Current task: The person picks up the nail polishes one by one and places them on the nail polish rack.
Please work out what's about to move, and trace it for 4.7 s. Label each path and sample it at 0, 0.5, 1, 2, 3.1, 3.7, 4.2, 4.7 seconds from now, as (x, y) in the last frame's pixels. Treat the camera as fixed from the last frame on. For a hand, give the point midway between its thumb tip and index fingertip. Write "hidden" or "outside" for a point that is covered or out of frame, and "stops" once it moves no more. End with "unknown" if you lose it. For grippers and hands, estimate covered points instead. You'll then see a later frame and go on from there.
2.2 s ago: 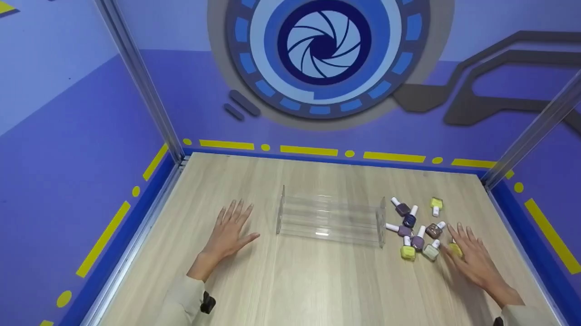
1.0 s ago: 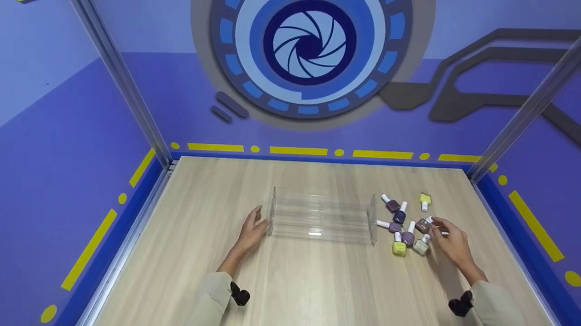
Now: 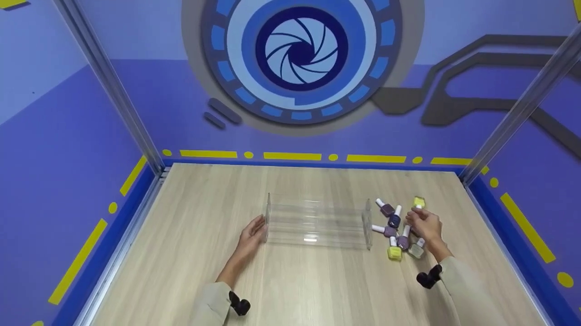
dark navy nail polish bottle: (395, 219) (395, 219) (395, 219) (396, 217) (407, 211) (398, 202) (384, 198) (367, 194)
right hand: (414, 214) (405, 213) (404, 214) (399, 215) (413, 208) (403, 199) (391, 194) (373, 190)

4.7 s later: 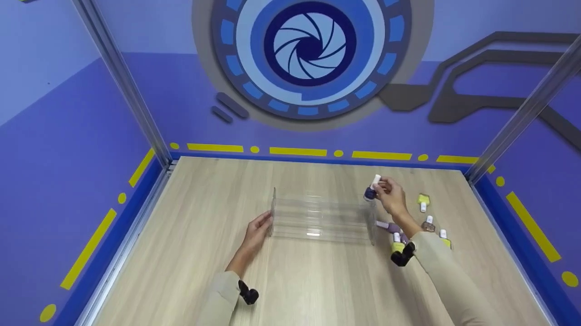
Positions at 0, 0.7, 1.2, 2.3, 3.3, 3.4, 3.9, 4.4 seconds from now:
dark navy nail polish bottle: (371, 190) (346, 191) (325, 192) (296, 192) stops
right hand: (378, 186) (352, 187) (330, 190) (301, 190) (318, 190) (330, 187) (384, 188) (398, 214)

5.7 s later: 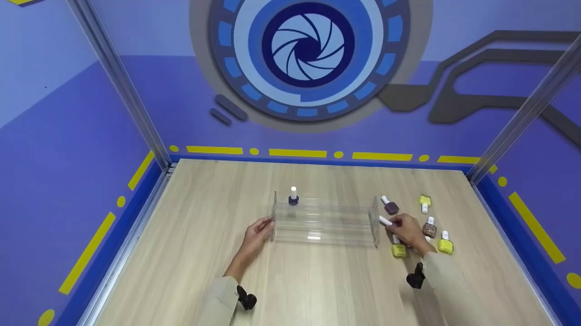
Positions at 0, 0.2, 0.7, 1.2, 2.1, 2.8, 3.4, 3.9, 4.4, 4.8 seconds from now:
mauve nail polish bottle: (392, 225) (393, 222) (398, 221) (397, 221) (400, 214) (388, 212) (360, 214) (345, 209) (327, 210) (316, 211)
right hand: (390, 228) (393, 225) (398, 221) (399, 218) (402, 210) (390, 209) (362, 211) (348, 206) (330, 209) (320, 209)

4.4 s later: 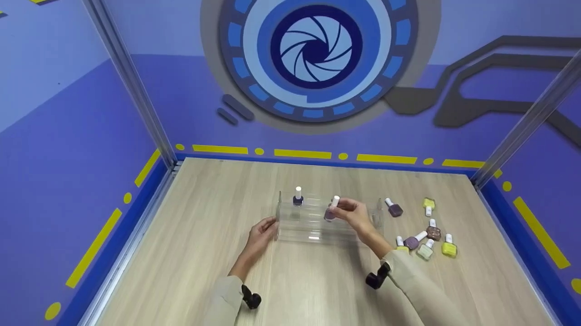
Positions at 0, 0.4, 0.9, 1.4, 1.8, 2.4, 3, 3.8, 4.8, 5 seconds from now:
mauve nail polish bottle: (331, 211) (321, 212) (303, 211) (298, 213) stops
right hand: (334, 209) (325, 209) (305, 210) (300, 213) (300, 215) (313, 212) (358, 208) (412, 218) (424, 240) (419, 238)

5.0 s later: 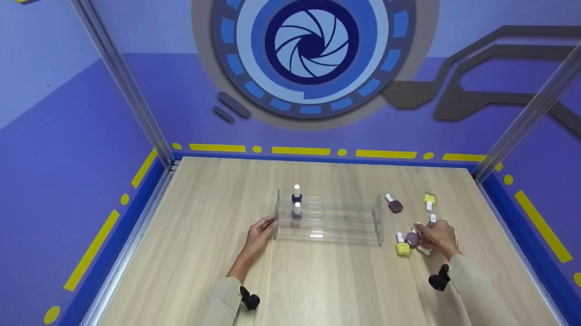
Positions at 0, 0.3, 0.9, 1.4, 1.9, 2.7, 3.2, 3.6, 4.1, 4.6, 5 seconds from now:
purple nail polish bottle: (413, 236) (412, 235) (413, 228) (414, 222) (414, 217) (400, 212) (369, 212) (352, 217) (337, 220) (320, 223) (309, 226)
right hand: (419, 234) (416, 235) (419, 224) (421, 217) (421, 211) (405, 206) (375, 208) (356, 214) (342, 218) (326, 222) (315, 225)

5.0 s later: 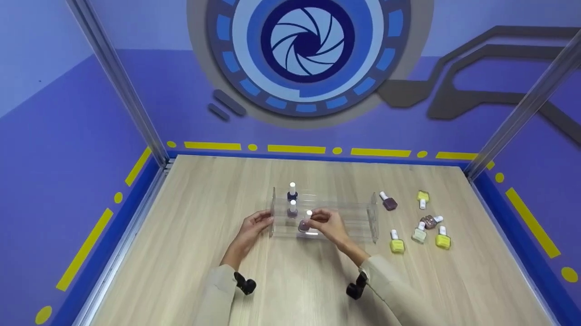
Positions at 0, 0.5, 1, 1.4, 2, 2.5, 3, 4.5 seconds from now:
purple nail polish bottle: (305, 224) (297, 225) (292, 228) stops
right hand: (311, 223) (303, 226) (296, 228) (295, 229) (301, 228) (338, 221) (391, 217) (397, 239)

